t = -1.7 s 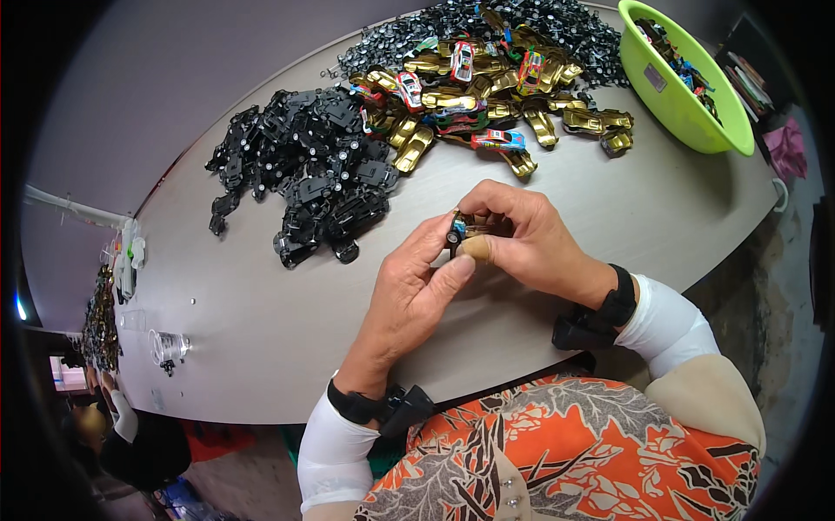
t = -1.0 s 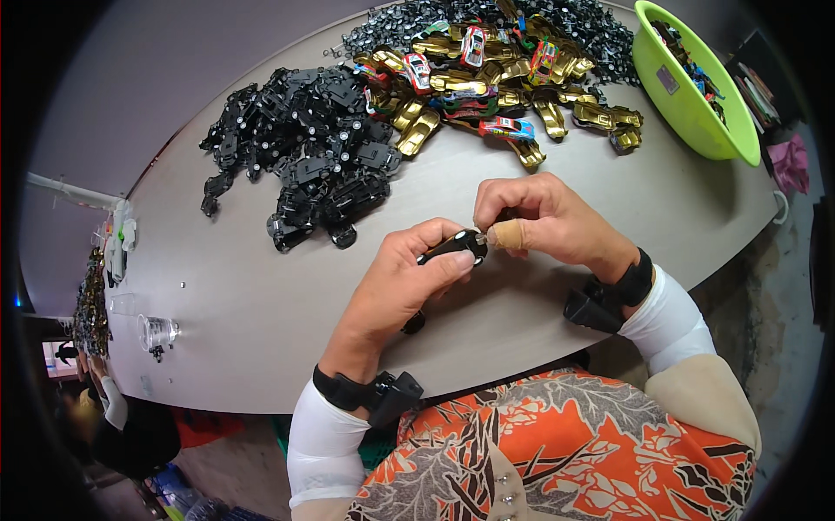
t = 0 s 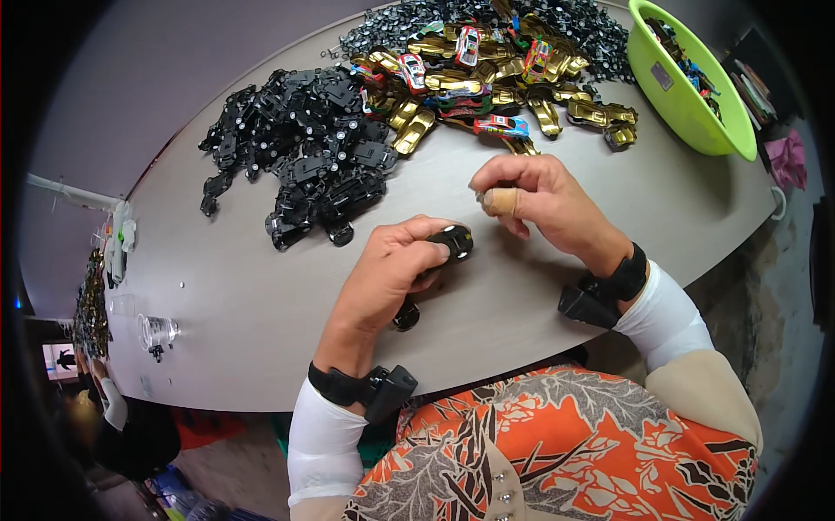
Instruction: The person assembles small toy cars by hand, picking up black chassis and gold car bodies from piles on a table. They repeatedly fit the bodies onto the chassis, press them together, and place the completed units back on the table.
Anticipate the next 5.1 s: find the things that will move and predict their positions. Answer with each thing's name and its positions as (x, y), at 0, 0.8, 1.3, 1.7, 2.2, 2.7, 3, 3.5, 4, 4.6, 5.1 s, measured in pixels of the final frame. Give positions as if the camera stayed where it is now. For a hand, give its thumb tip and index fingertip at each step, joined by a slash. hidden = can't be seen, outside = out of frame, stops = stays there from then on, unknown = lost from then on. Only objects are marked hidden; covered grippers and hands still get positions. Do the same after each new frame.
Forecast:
blue-green toy car with black chassis: (446, 245) (453, 248) (444, 260) (339, 406) hidden hidden hidden hidden hidden hidden hidden
black toy car chassis: (406, 314) (406, 314) (406, 314) (406, 314) (406, 314) (401, 278) (415, 249) (406, 207) (430, 204) (446, 228) (433, 209)
red and blue toy car body: (501, 126) (501, 126) (501, 126) (501, 126) (489, 125) (467, 223) (462, 203) (461, 208) (456, 200) (454, 215) (468, 194)
small metal hand tool: (483, 198) (490, 231) (477, 248) (498, 195) (521, 130) hidden hidden hidden hidden hidden (494, 204)
left hand: (444, 252)/(461, 234) (464, 255)/(471, 240) (462, 270)/(463, 262) (347, 419)/(352, 399) (329, 408)/(323, 390) (398, 289)/(395, 238) (407, 257)/(411, 208) (432, 220)/(417, 177) (423, 206)/(418, 184) (440, 228)/(436, 202) (428, 223)/(420, 173)
right hand: (486, 201)/(469, 195) (488, 240)/(480, 237) (473, 256)/(472, 251) (495, 202)/(482, 189) (510, 141)/(507, 117) (488, 225)/(473, 199) (476, 213)/(466, 187) (472, 218)/(467, 190) (471, 215)/(462, 191) (468, 225)/(457, 199) (475, 216)/(476, 170)

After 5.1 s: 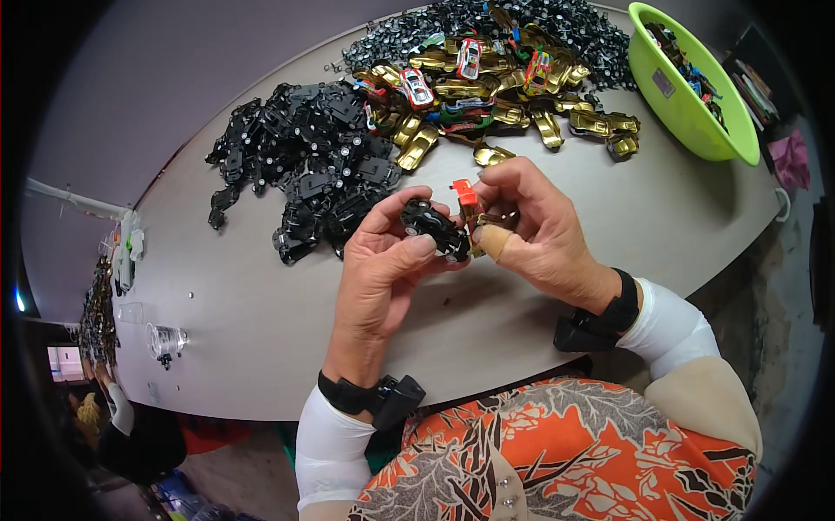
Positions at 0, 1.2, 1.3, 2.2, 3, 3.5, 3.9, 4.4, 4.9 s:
black toy car chassis: (434, 229) (445, 231) (445, 232) (458, 239) (452, 267) (441, 258) (437, 257) (451, 263) (456, 268)
red and blue toy car body: (470, 211) (460, 228) (460, 230) (469, 237) hidden hidden (444, 230) (459, 250) (459, 259)
small metal hand tool: (496, 220) (486, 237) (485, 241) (494, 232) (485, 259) (487, 226) (488, 235) (493, 248) (491, 254)
left hand: (431, 240)/(424, 190) (455, 257)/(443, 206) (457, 259)/(444, 204) (459, 260)/(459, 209) (471, 284)/(467, 262) (448, 265)/(455, 231) (442, 246)/(446, 229) (463, 266)/(468, 255) (472, 275)/(476, 267)
right hand: (477, 233)/(478, 187) (472, 253)/(455, 216) (473, 253)/(454, 222) (476, 244)/(474, 226) (482, 266)/(465, 257) (492, 226)/(477, 214) (491, 245)/(484, 242) (495, 258)/(483, 255) (491, 265)/(480, 263)

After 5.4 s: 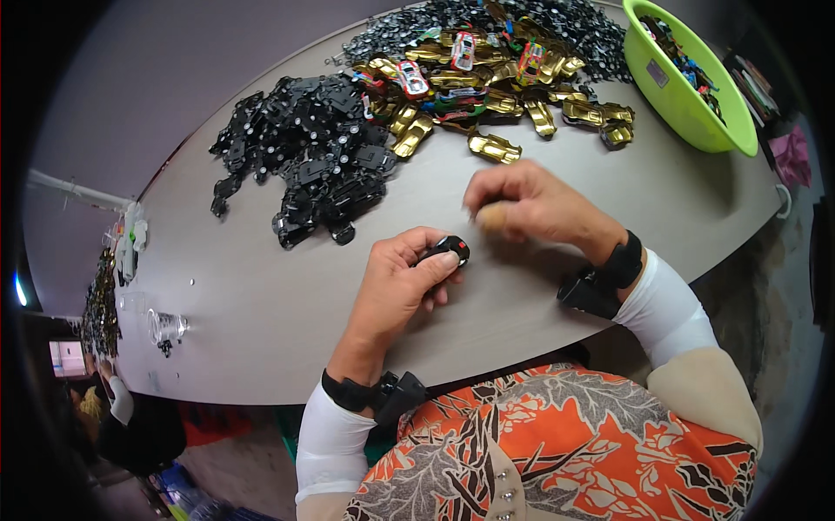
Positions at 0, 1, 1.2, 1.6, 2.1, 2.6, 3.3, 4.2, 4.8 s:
gold and teal toy car body: (494, 148) (493, 203) (481, 183) (478, 178) (463, 190) (468, 208) (464, 209) (469, 194) (455, 207)
black toy car chassis: hidden hidden hidden (373, 175) (418, 205) (415, 214) (444, 222) (435, 207) (445, 208)
small metal hand tool: hidden hidden hidden hidden hidden hidden hidden (492, 201) (485, 218)
left hand: (454, 257)/(461, 249) (321, 319)/(314, 305) (348, 205)/(351, 177) (390, 190)/(381, 169) (400, 184)/(411, 163) (420, 197)/(427, 172) (447, 227)/(440, 173) (439, 208)/(427, 168) (457, 227)/(449, 177)
right hand: (482, 223)/(472, 215) (499, 197)/(497, 182) (497, 186)/(503, 156) (486, 196)/(490, 170) (476, 200)/(472, 182) (486, 197)/(459, 186) (482, 209)/(465, 183) (473, 212)/(478, 175) (472, 228)/(454, 191)

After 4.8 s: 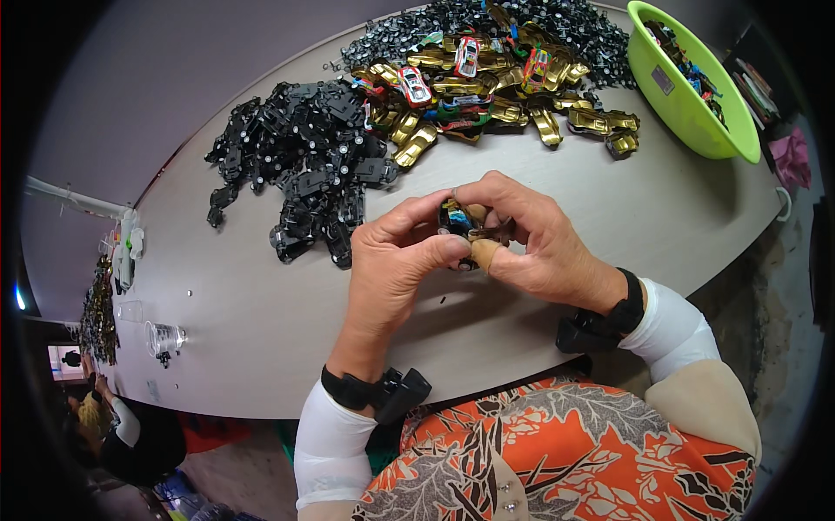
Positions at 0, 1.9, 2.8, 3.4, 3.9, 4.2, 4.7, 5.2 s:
gold and teal toy car body: (461, 224) hidden (469, 216) (412, 332) (376, 402) hidden hidden hidden
black toy car chassis: (449, 224) (457, 244) (456, 244) (461, 256) (364, 407) hidden hidden hidden
black toy car chassis: (462, 228) (462, 228) (462, 228) (462, 228) (462, 228) (444, 261) (441, 247) (418, 223)
gold, white and green toy car body: (547, 126) (547, 126) (547, 126) (547, 126) (547, 126) (547, 126) (547, 126) (531, 148)
small metal hand tool: (491, 234) (482, 232) (498, 220) (492, 245) (512, 197) hidden hidden hidden
left hand: (461, 243)/(453, 191) (467, 253)/(471, 244) (467, 242)/(468, 223) (475, 265)/(479, 258) (382, 417)/(384, 399) (335, 444)/(326, 425) (441, 226)/(445, 209) (420, 211)/(409, 195)
right hand: (477, 244)/(458, 207) (487, 235)/(477, 232) (503, 230)/(501, 229) (490, 253)/(479, 246) (514, 209)/(492, 199) (478, 238)/(459, 237) (479, 242)/(472, 237) (549, 169)/(544, 157)

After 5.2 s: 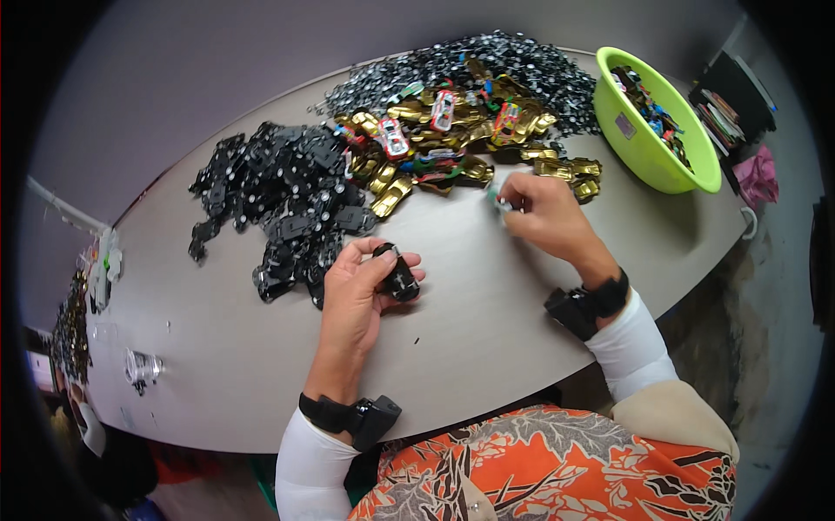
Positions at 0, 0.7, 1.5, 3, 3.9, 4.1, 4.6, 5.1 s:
black toy car chassis: (395, 271) (408, 281) (427, 274) (436, 280) (430, 299) (429, 301) (431, 292) (419, 296)
gold, white and green toy car body: (498, 199) (438, 250) (441, 266) (442, 270) hidden hidden hidden hidden
small metal hand tool: hidden hidden hidden hidden (466, 287) (461, 291) (460, 277) (463, 263)
left hand: (395, 257)/(385, 242) (441, 275)/(427, 241) (430, 276)/(433, 247) (438, 284)/(440, 243) (452, 314)/(451, 297) (452, 313)/(452, 303) (440, 300)/(441, 277) (429, 276)/(433, 269)
right hand: (515, 217)/(511, 206) (445, 256)/(451, 238) (443, 282)/(439, 248) (449, 281)/(446, 263) (469, 294)/(457, 288) (463, 297)/(450, 288) (456, 282)/(451, 279) (463, 271)/(463, 265)

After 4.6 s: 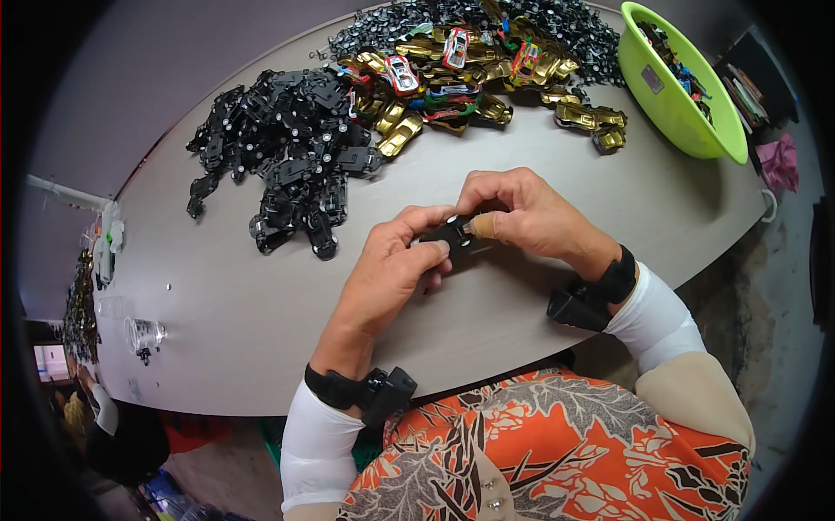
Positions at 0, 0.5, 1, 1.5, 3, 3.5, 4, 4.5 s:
black toy car chassis: (444, 236) (431, 238) (448, 248) (435, 257) hidden hidden hidden hidden
gold, yellow and black toy car body: (575, 116) (575, 116) (575, 116) (575, 116) (575, 116) (575, 116) (462, 212) (427, 239)
black toy car chassis: hidden (321, 237) (321, 237) (321, 237) hidden (387, 231) (376, 224) (395, 242)
small metal hand tool: (475, 223) (479, 207) (482, 230) (467, 247) (483, 154) (475, 197) hidden hidden
left hand: (453, 248)/(455, 223) (441, 220)/(446, 213) (466, 259)/(466, 255) (454, 267)/(455, 266) (322, 231)/(303, 224) (387, 222)/(390, 196) (378, 226)/(390, 199) (400, 214)/(397, 225)
right hand: (471, 228)/(465, 224) (479, 215)/(479, 209) (482, 242)/(474, 232) (464, 253)/(455, 246) (469, 171)/(476, 163) (479, 204)/(473, 196) (470, 221)/(461, 201) (431, 242)/(419, 208)

